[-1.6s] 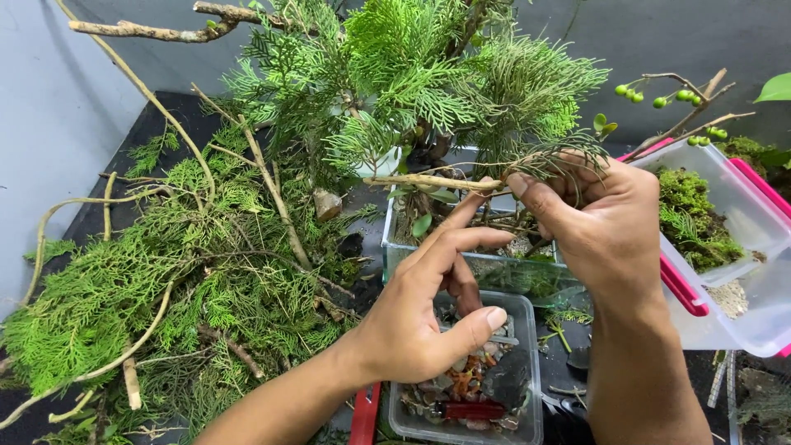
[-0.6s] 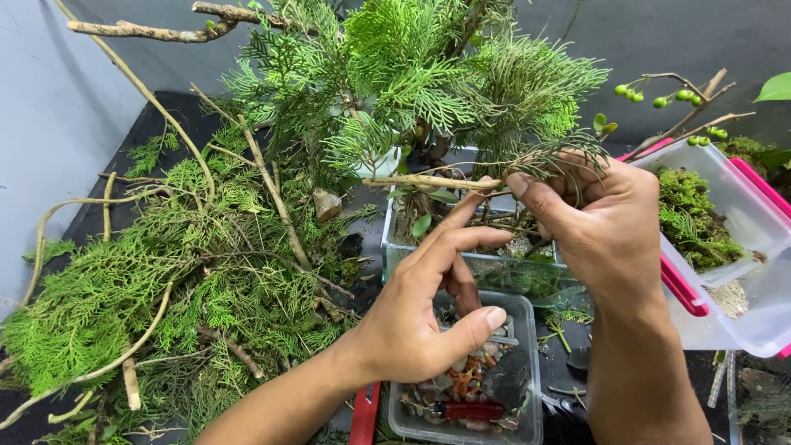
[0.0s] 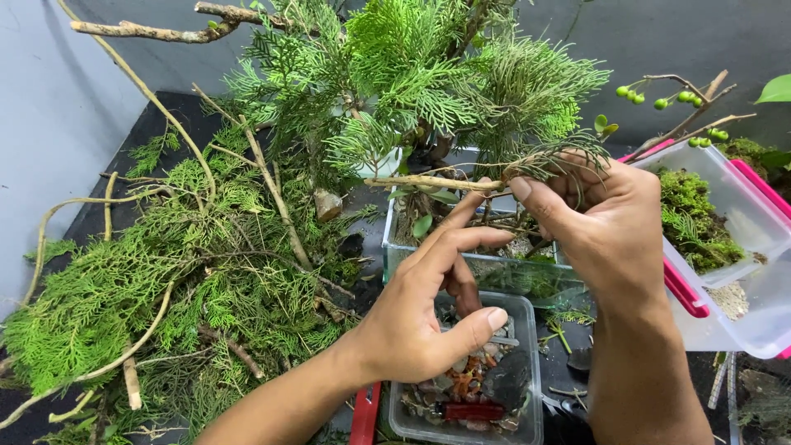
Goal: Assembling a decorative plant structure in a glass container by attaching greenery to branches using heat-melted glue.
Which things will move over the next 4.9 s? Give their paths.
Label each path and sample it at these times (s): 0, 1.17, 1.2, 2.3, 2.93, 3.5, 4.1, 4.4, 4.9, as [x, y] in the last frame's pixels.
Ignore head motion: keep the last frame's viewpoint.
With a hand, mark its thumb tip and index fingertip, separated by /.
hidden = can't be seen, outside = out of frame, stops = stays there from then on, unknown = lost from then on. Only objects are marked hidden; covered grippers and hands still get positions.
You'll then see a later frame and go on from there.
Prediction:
right hand: [514, 181]/[542, 214] [522, 175]/[531, 188] [520, 175]/[529, 186] [512, 175]/[549, 216] [512, 179]/[535, 210] [511, 178]/[541, 217] [516, 182]/[561, 224] [526, 181]/[547, 215] [548, 179]/[551, 200]

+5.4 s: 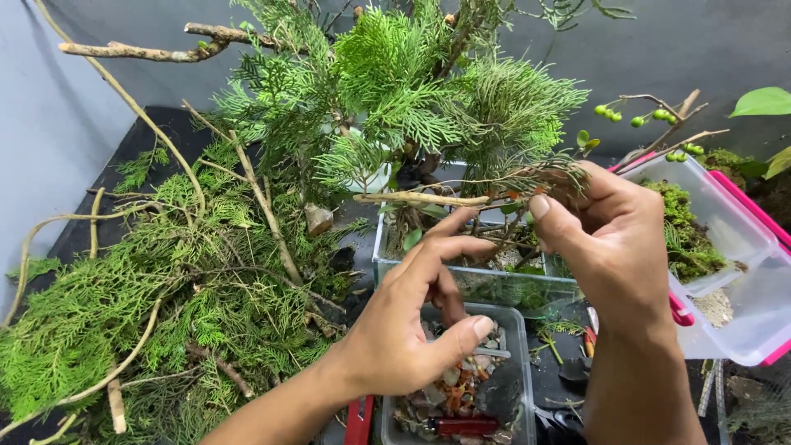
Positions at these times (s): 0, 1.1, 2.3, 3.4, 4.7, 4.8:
left hand: [485, 325]/[493, 251] [485, 320]/[488, 245] [476, 312]/[471, 239] [479, 318]/[481, 244] [476, 320]/[481, 269] [474, 317]/[474, 277]
right hand: [533, 199]/[539, 217] [544, 190]/[550, 238] [498, 193]/[526, 234] [520, 196]/[526, 221] [692, 202]/[646, 137] [713, 216]/[659, 146]

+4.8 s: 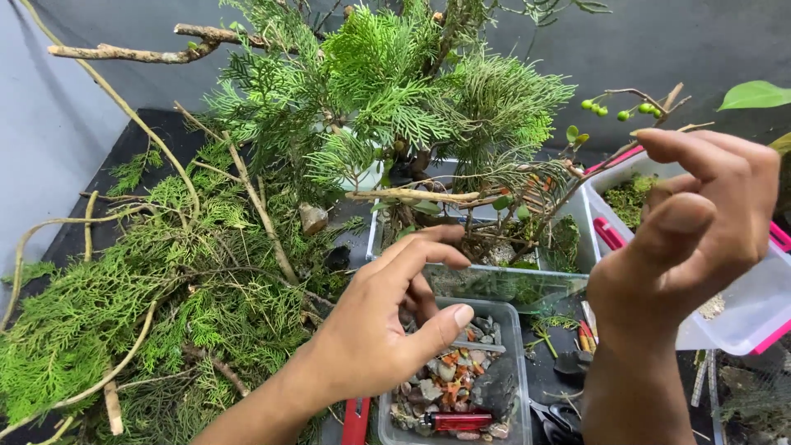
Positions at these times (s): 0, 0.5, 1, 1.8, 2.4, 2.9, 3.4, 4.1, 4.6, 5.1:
translucent glue stick: [476, 346] [476, 346] [426, 341] [419, 293] [442, 339] [473, 335] [465, 344] [467, 339] [466, 340] [457, 338]
left hand: [466, 312]/[467, 273] [421, 358]/[417, 319] [343, 317]/[349, 306] [286, 279]/[287, 278] [318, 297]/[305, 276] [265, 298]/[260, 276] [282, 351]/[274, 328] [257, 293]/[264, 290] [276, 322]/[280, 281] [247, 308]/[217, 319]
right hand: [694, 207]/[644, 140] [570, 262]/[572, 245] [464, 353]/[467, 339] [435, 323]/[433, 309] [459, 361]/[453, 350] [492, 363]/[487, 357] [486, 380]/[482, 375] [488, 377]/[485, 367] [488, 375]/[485, 366] [481, 374]/[473, 363]

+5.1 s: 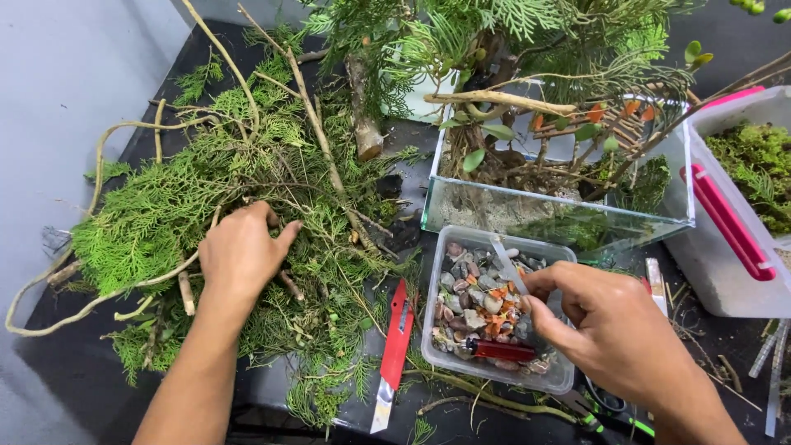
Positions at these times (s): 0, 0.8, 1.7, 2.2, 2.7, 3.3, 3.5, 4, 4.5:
translucent glue stick: [510, 269] [518, 268] [517, 271] [521, 270] [569, 279] [643, 293] [612, 296] [582, 263] [571, 273]
curly green conifer sprig: hidden hidden hidden [348, 243] [429, 229] [475, 278] [424, 277] [455, 268] [476, 277]
left hand: [300, 224]/[272, 231] [281, 206]/[280, 194] [288, 265]/[314, 239] [315, 215]/[319, 205] [377, 207]/[362, 195] [432, 252]/[406, 232] [412, 251]/[396, 223] [415, 261]/[402, 217] [459, 293]/[441, 252]
right hand: [530, 308]/[521, 298] [536, 308]/[534, 299] [535, 309]/[531, 303] [537, 308]/[537, 305] [568, 309]/[565, 321] [641, 309]/[619, 309] [609, 312]/[592, 317] [596, 294]/[571, 302] [520, 314]/[522, 287]

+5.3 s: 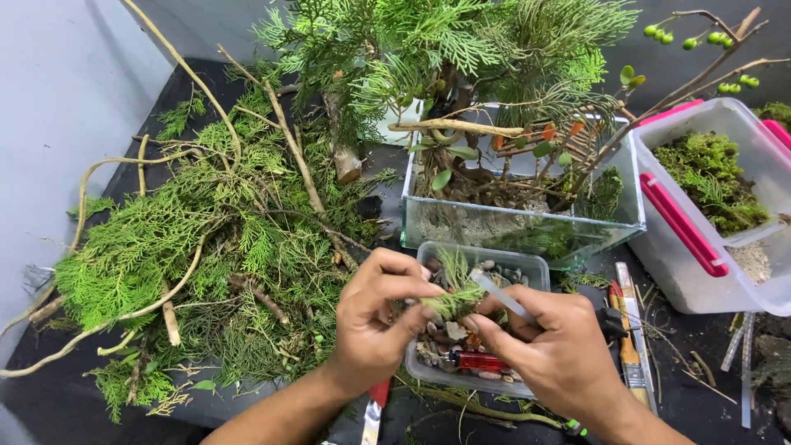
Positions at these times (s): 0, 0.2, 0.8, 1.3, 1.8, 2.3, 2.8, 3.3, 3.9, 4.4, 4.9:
translucent glue stick: [504, 298] [514, 294] [515, 296] [524, 285] [630, 254] [610, 263] [560, 283] [595, 274] [574, 291] [570, 285] [573, 284]
curly green conifer sprig: [457, 294] [450, 282] [475, 303] [469, 306] [470, 270] [469, 262] [473, 288] [487, 283] [490, 305] stops
left hand: [431, 309]/[434, 291] [375, 265]/[374, 262] [386, 258]/[386, 249] [451, 336]/[443, 324] [421, 308]/[406, 298] [431, 311]/[412, 303] [451, 331]/[442, 327] [443, 333]/[447, 318] [425, 304]/[436, 293] [435, 311]/[440, 310] [449, 311]/[472, 306]
right hand: [468, 323]/[481, 331] [476, 318]/[483, 321] [481, 327]/[490, 339] [491, 311]/[485, 316] [566, 284]/[549, 270] [538, 288]/[543, 263] [497, 312]/[499, 275] [524, 293]/[527, 276] [521, 319]/[520, 307] stops

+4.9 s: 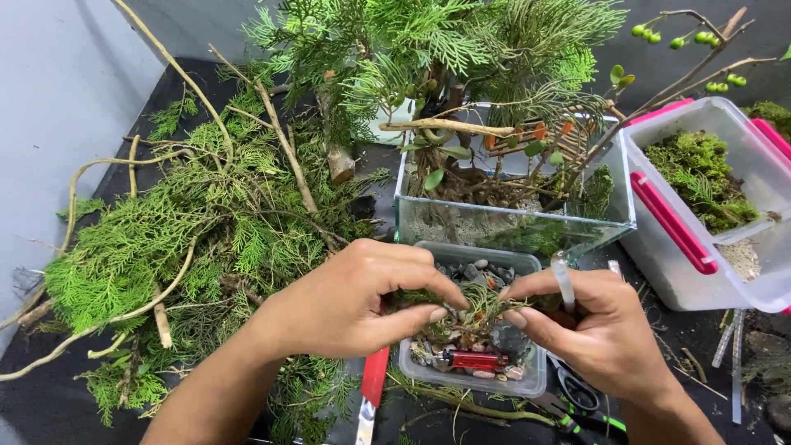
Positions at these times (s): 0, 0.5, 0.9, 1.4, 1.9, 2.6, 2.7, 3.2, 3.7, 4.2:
translucent glue stick: [564, 283] [562, 281] [592, 275] [613, 266] [618, 266] [618, 267] [617, 267] [616, 268] [625, 267] [624, 268]
curly green conifer sprig: [480, 305] [475, 304] [487, 298] [493, 287] [496, 289] [499, 286] [497, 285] [500, 289] stops
small dark conifer twig: hidden hidden hidden hidden hidden hidden hidden [347, 250] [373, 251] hidden
left hand: [441, 312]/[464, 306] [404, 319]/[475, 264] [331, 247]/[351, 242] [292, 222]/[291, 171] [342, 291]/[347, 276] [375, 297]/[374, 281] [369, 290]/[372, 280] [325, 251]/[328, 249] [361, 242]/[362, 245] [321, 346]/[324, 315]
right hand: [509, 315]/[507, 305] [509, 312]/[508, 304] [530, 306]/[527, 291] [541, 301]/[541, 280] stops

